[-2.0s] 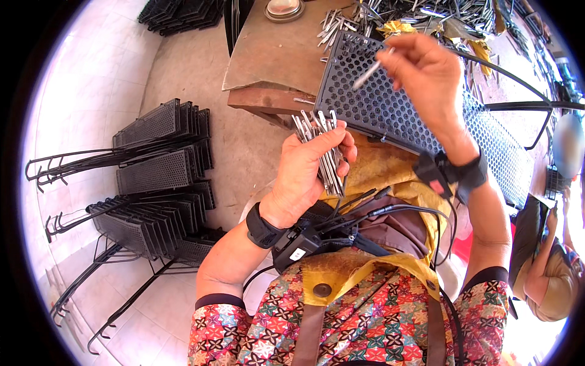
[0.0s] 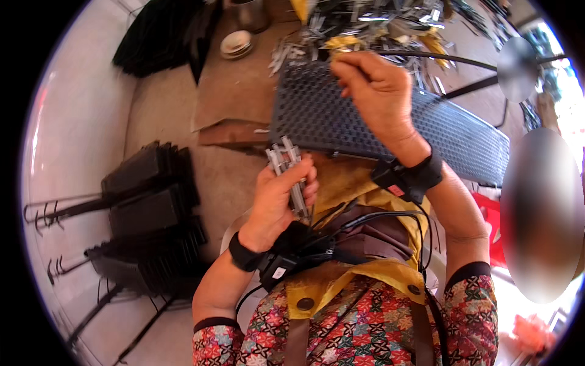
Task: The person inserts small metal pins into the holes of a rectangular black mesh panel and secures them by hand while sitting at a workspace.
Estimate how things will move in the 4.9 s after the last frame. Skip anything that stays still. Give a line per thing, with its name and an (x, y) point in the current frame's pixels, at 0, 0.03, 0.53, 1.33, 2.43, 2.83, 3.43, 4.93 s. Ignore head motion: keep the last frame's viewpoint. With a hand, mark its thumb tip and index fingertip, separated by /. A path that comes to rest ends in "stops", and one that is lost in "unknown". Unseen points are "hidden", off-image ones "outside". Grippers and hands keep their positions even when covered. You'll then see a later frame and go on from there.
small metal pin: hidden hidden (312, 153) (306, 77) hidden hidden hidden hidden
small metal pin: hidden hidden hidden (302, 150) (314, 149) (286, 56) hidden hidden
left hand: (307, 164)/(308, 161) (307, 163)/(307, 160) (315, 162)/(318, 163) (313, 161)/(319, 163) (310, 158)/(319, 160) (313, 162)/(319, 165) (311, 170)/(317, 172) (313, 158)/(314, 160)
right hand: (335, 68)/(337, 64) (333, 67)/(335, 63) (312, 72)/(314, 71) (313, 63)/(325, 60) (310, 133)/(314, 138) (298, 55)/(308, 55) (279, 98)/(286, 87) (325, 65)/(325, 65)

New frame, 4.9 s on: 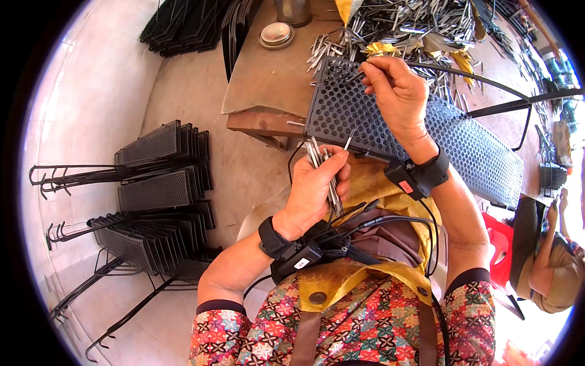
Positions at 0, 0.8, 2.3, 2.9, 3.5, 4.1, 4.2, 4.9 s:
small metal pin: hidden hidden hidden (364, 148) (369, 73) hidden hidden hidden
left hand: (342, 155)/(342, 157) (343, 153)/(341, 157) (356, 156)/(360, 162) (355, 164)/(356, 158) (350, 158)/(356, 155) (354, 159)/(355, 161) (352, 158)/(353, 160) (346, 153)/(351, 159)
right hand: (366, 67)/(366, 66) (357, 73)/(357, 71) (360, 74)/(365, 72) (374, 127)/(377, 123) (373, 61)/(376, 58) (359, 134)/(360, 134) (362, 129)/(362, 128) (377, 107)/(378, 106)

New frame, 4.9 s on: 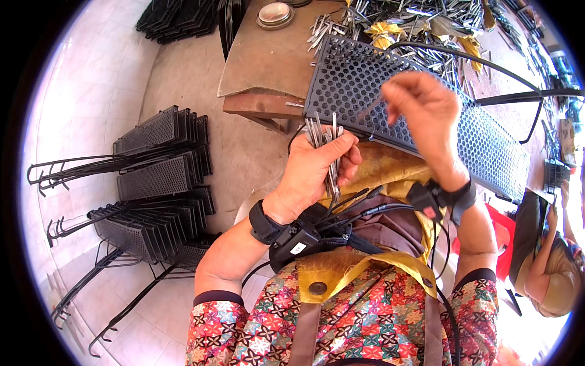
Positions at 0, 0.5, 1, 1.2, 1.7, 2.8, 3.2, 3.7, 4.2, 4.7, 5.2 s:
bundle of metal pins: (325, 153) (331, 159) (337, 156) (329, 155) (333, 159) (331, 151) (327, 155) (310, 142) (291, 134) (333, 152) (333, 155)
small metal pin: (369, 109) (359, 52) hidden hidden hidden hidden hidden hidden hidden hidden hidden
small metal pin: hidden hidden hidden (374, 99) (398, 53) hidden hidden hidden hidden hidden hidden
small metal pin: hidden hidden hidden hidden hidden (374, 101) (377, 49) hidden hidden hidden hidden
small metal pin: hidden hidden hidden hidden hidden hidden hidden hidden hidden (394, 114) (365, 56)
left hand: (349, 137)/(354, 143) (355, 141)/(357, 148) (362, 149)/(364, 150) (353, 139)/(357, 142) (349, 140)/(353, 142) (345, 132)/(352, 128) (342, 138)/(350, 136) (336, 128)/(335, 136) (311, 109)/(319, 113) (348, 138)/(359, 137) (352, 143)/(360, 142)
right hand: (383, 88)/(384, 87) (369, 49)/(373, 46) (355, 123)/(355, 118) (388, 80)/(391, 74) (411, 45)/(418, 45) (384, 86)/(386, 82) (381, 45)/(388, 38) (371, 84)/(379, 84) (351, 161)/(351, 154) (396, 109)/(404, 91) (371, 51)/(377, 41)

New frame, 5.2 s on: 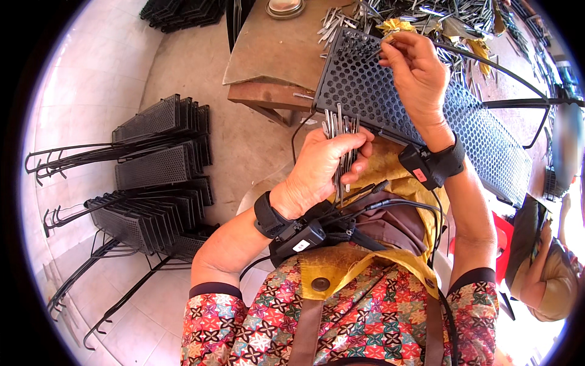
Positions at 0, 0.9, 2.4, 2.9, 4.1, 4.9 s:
bundle of metal pins: (341, 147) (343, 149) (329, 142) (318, 135) (328, 131) (345, 151)
left hand: (361, 136)/(369, 136) (365, 141)/(373, 141) (353, 135)/(359, 133) (337, 121)/(347, 122) (344, 116)/(348, 97) (364, 146)/(361, 123)
right hand: (384, 45)/(391, 37) (365, 124)/(369, 123) (383, 53)/(384, 49) (371, 121)/(372, 113) (379, 143)/(354, 149) (391, 138)/(371, 133)

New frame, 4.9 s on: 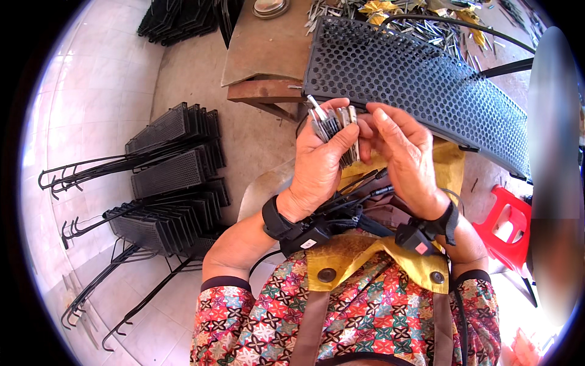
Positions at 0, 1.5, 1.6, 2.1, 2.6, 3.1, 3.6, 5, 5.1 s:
bundle of metal pins: (336, 133) (353, 143) (354, 142) (346, 131) (347, 129) (345, 128) (344, 127) (342, 124) (335, 120)
small metal pin: hidden hidden hidden hidden hidden hidden hidden (365, 107) (374, 85)
left hand: (355, 126)/(350, 104) (370, 134)/(376, 131) (371, 134)/(377, 131) (361, 122)/(369, 122) (363, 121)/(372, 123) (363, 120)/(371, 116) (362, 117)/(374, 118) (360, 112)/(372, 115) (354, 108)/(367, 112)
right hand: (379, 114)/(362, 113) (408, 27)/(405, 23) (406, 27)/(403, 22) (396, 33)/(395, 32) (382, 27)/(394, 28) (378, 35)/(389, 40) (368, 102)/(366, 89) (372, 90)/(371, 88) (391, 63)/(390, 61)

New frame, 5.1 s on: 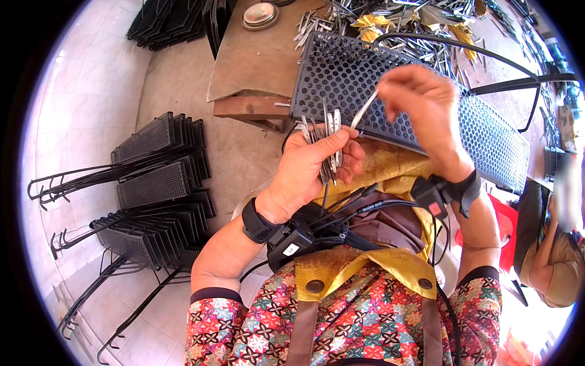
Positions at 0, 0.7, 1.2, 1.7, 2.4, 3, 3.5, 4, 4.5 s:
small metal pin: (365, 108) (378, 54) hidden hidden hidden hidden hidden hidden hidden
small metal pin: hidden (342, 127) (348, 128) (347, 128) (364, 53) hidden hidden hidden hidden
small metal pin: hidden hidden hidden hidden hidden (340, 124) (344, 67) hidden hidden
small metal pin: hidden hidden hidden hidden hidden hidden (324, 125) (330, 126) (339, 126)
left hand: (344, 132)/(356, 135) (337, 134)/(345, 131) (342, 135)/(345, 134) (340, 135)/(345, 133) (333, 134)/(346, 130) (342, 134)/(349, 130) (328, 122)/(343, 126) (334, 125)/(349, 129) (336, 124)/(349, 126)
right hand: (384, 86)/(382, 84) (392, 47)/(395, 42) (379, 48)/(375, 44) (381, 50)/(377, 43) (377, 37)/(379, 33) (356, 60)/(352, 51) (355, 44)/(359, 43) (311, 59)/(319, 57) (345, 105)/(341, 99)

